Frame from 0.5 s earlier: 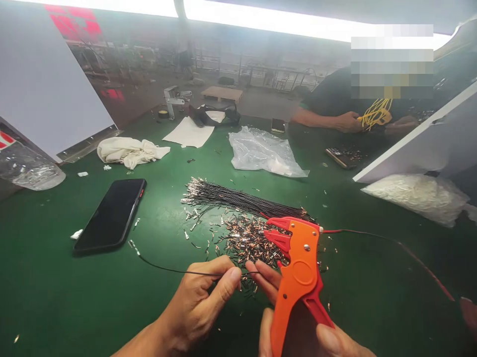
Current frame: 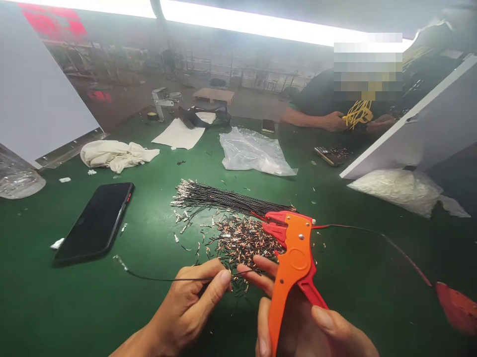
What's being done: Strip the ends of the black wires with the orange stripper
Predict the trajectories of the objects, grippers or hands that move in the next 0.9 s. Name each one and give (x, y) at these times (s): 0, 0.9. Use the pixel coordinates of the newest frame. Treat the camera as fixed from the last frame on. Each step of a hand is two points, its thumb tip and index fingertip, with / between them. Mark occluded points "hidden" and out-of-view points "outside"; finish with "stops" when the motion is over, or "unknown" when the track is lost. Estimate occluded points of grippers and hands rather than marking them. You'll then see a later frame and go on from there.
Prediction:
orange wire stripper: (295, 266) (290, 274)
black wire with metal terminal: (179, 280) (165, 297)
left hand: (245, 271)/(237, 305) (239, 273)/(242, 296)
right hand: (328, 307)/(273, 264) (329, 337)/(262, 270)

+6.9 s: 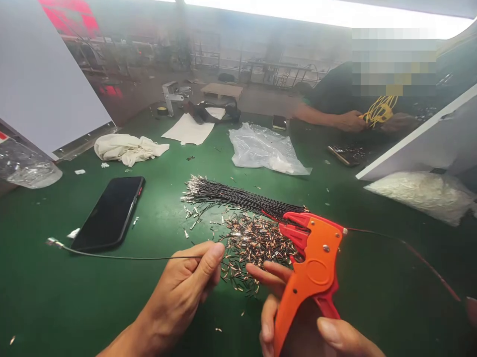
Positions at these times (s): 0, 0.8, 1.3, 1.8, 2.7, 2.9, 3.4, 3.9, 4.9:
orange wire stripper: hidden (297, 276) (316, 270) (295, 276) (297, 273) (308, 267) (302, 276) (295, 276) (300, 275)
black wire with metal terminal: (142, 258) (185, 265) (153, 260) (185, 251) (163, 272) (166, 260) (173, 311) (180, 314) hidden
left hand: (243, 243)/(226, 288) (257, 261)/(244, 295) (237, 244)/(223, 279) (262, 262)/(239, 317) (254, 267)/(242, 314) (241, 258)/(242, 287) (255, 284)/(253, 309) (261, 284)/(250, 314) (270, 297)/(254, 331)

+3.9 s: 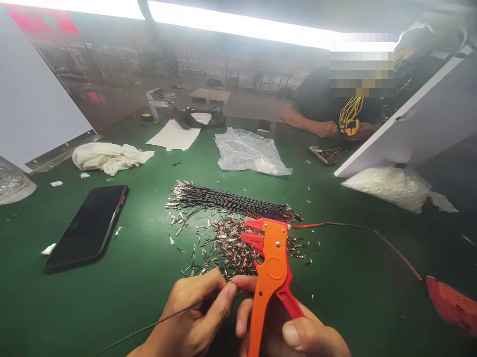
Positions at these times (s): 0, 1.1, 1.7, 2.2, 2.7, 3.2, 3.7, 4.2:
orange wire stripper: (274, 273) (277, 272) (279, 276) (280, 279) (272, 296) (269, 299) (271, 298) (270, 294)
black wire with metal terminal: (160, 322) hidden hidden (128, 328) (147, 340) outside hidden hidden
left hand: (244, 285)/(234, 316) (251, 296)/(238, 332) (192, 282)/(193, 309) (213, 273)/(206, 314) (241, 282)/(228, 329) (240, 301)/outside (245, 303)/outside (245, 301)/(231, 356)
right hand: (306, 336)/(258, 280) (308, 335)/(264, 303) unknown

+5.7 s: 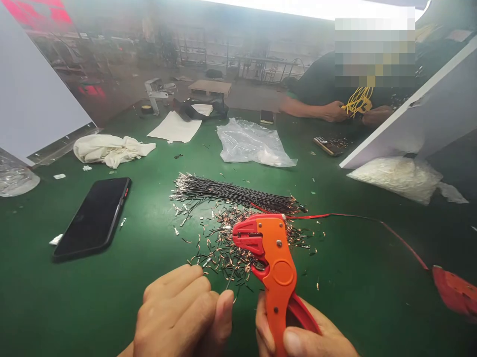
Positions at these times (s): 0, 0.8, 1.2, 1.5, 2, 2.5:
orange wire stripper: (280, 274) (281, 265) (277, 272) (274, 277) (269, 285) (269, 286)
left hand: (249, 282)/(220, 333) (241, 283)/(219, 333) (225, 295)/outside (221, 291)/(222, 348) (223, 285)/(220, 346) (230, 291)/(224, 349)
right hand: (304, 340)/(283, 344) (312, 330)/(276, 318) unknown

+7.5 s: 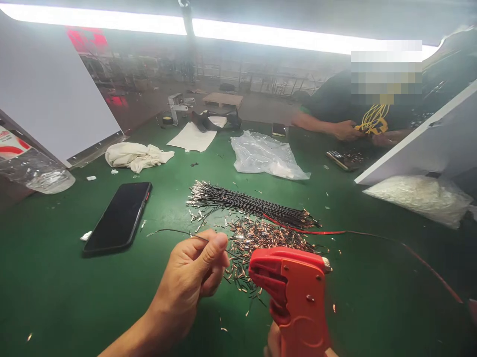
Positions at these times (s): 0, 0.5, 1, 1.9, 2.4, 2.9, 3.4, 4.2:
black wire with metal terminal: (190, 234) (190, 247) (192, 247) (193, 248) (193, 244) (197, 247) stops
left hand: (242, 232)/(237, 266) (252, 244)/(241, 283) (252, 247)/(244, 275) (252, 250)/(241, 283) (250, 247)/(238, 281) (252, 255)/(233, 287) (254, 251)/(236, 281) (251, 251)/(239, 292)

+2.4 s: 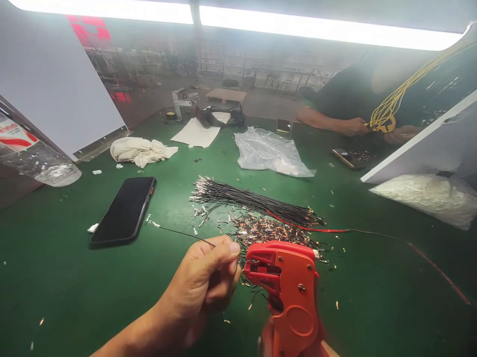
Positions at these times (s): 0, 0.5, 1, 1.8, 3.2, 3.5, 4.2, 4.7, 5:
orange wire stripper: hidden (297, 307) (300, 303) (298, 301) hidden (334, 273) (322, 265) (319, 260) (325, 266)
black wire with metal terminal: (198, 237) (202, 240) (201, 240) (204, 242) (206, 242) (196, 247) (194, 289) (198, 305) (282, 303)
left hand: (254, 242)/(242, 274) (257, 250)/(237, 280) (259, 245)/(239, 275) (256, 245)/(243, 285) (254, 241)/(243, 276) (261, 245)/(251, 280) (272, 267)/(270, 290) (282, 292)/(284, 312) (286, 314)/(301, 316)

